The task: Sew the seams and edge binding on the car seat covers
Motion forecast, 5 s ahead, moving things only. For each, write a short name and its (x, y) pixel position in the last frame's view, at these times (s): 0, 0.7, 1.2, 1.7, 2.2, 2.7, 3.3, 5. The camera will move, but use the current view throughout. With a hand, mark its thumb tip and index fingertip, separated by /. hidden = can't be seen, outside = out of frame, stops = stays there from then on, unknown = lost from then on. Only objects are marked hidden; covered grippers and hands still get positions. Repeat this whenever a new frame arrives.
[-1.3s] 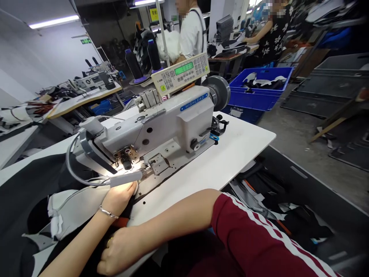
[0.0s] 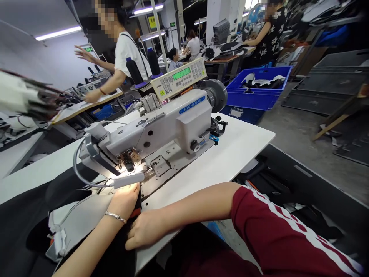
black car seat cover with orange piping and light backing: (69, 222) (67, 224) (74, 225) (84, 216) (77, 221) (84, 221) (79, 222) hidden
left hand: (133, 200)/(137, 189) (134, 199)/(134, 202) (136, 200)/(137, 203) (135, 192)/(137, 196) (133, 187)/(134, 190) (131, 205)/(139, 195) (133, 195)/(138, 190) unknown
right hand: (135, 242)/(134, 245) (142, 230)/(139, 233) (142, 224)/(144, 227) (142, 213)/(145, 216) (144, 206)/(145, 209) (142, 222)/(145, 224) (143, 213)/(145, 214) unknown

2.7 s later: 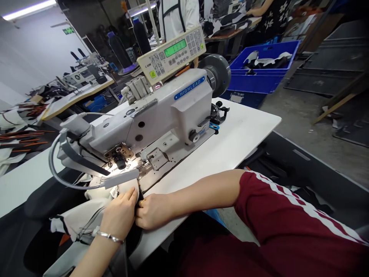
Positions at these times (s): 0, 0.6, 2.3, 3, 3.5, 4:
black car seat cover with orange piping and light backing: (78, 223) (73, 224) hidden hidden (67, 220) (37, 262)
left hand: (128, 202)/(137, 191) (130, 191)/(135, 185) unknown
right hand: (141, 218)/(144, 219) (141, 209)/(144, 210) unknown

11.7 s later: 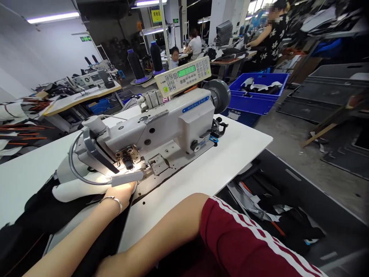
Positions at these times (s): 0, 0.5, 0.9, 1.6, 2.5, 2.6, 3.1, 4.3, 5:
black car seat cover with orange piping and light backing: (78, 219) (74, 232) (75, 234) (85, 233) (89, 227) (86, 231) (76, 260) (93, 239) (94, 227)
left hand: (123, 192)/(135, 180) (129, 190)/(134, 190) (129, 191)/(135, 187) (126, 195)/(134, 190) (127, 193)/(134, 186) (127, 193)/(134, 185) (120, 214)/(128, 210) (129, 203)/(137, 200) (128, 191)/(135, 184)
right hand: outside outside outside outside (137, 265)/(140, 268) (137, 264)/(140, 267) (127, 260)/(131, 264) (143, 221)/(146, 225) (142, 205)/(143, 209)

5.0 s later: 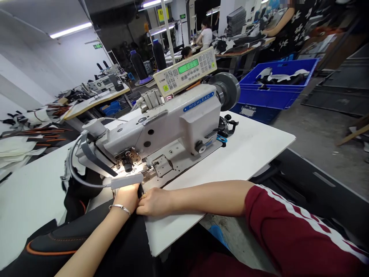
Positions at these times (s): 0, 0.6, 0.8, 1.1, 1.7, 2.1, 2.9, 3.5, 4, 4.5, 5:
black car seat cover with orange piping and light backing: (98, 227) outside (77, 267) (84, 252) (85, 261) outside (82, 262) (83, 254) (96, 230) (97, 222) (99, 214)
left hand: (132, 192)/(139, 185) (127, 239)/(135, 235) (131, 236)/(140, 235) (129, 226)/(140, 220) (115, 271)/(116, 258) (113, 225)/(117, 226) (117, 223)/(128, 225) (130, 221)/(138, 202) (135, 213)/(142, 208) (135, 205)/(142, 198) (134, 198)/(141, 192)
right hand: (144, 207)/(145, 211) (146, 241)/(145, 242) (147, 239)/(147, 241) (148, 226)/(147, 228) (147, 236)/(145, 233) (123, 247)/(118, 251) (143, 212)/(141, 208) (143, 218)/(142, 217) (146, 216)/(148, 218) (145, 212)/(149, 212) (147, 210)/(148, 210)

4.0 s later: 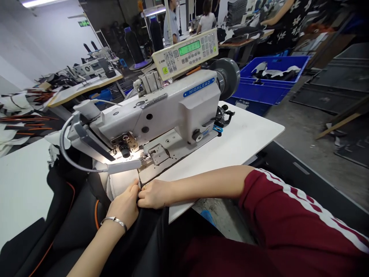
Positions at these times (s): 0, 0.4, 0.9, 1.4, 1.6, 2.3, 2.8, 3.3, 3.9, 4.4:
black car seat cover with orange piping and light backing: (92, 215) (93, 208) (94, 201) (94, 200) (94, 197) (99, 205) (87, 226) (86, 229) (89, 228) (87, 221)
left hand: (131, 200)/(139, 195) (131, 192)/(139, 186) (130, 186)/(137, 181) (131, 178)/(135, 176) (132, 176)/(134, 176) (120, 218)/(128, 206) (131, 209)/(142, 196) (131, 213)/(139, 201) (131, 214)/(143, 203) (129, 209)/(143, 195)
right hand: (143, 201)/(145, 203) (142, 198)/(145, 198) (144, 196)/(145, 197) (141, 190)/(137, 190) (142, 189)/(135, 189) (148, 203)/(145, 200) (147, 195)/(148, 191) (143, 187)/(142, 187) (148, 194)/(145, 187) (151, 196)/(143, 192)

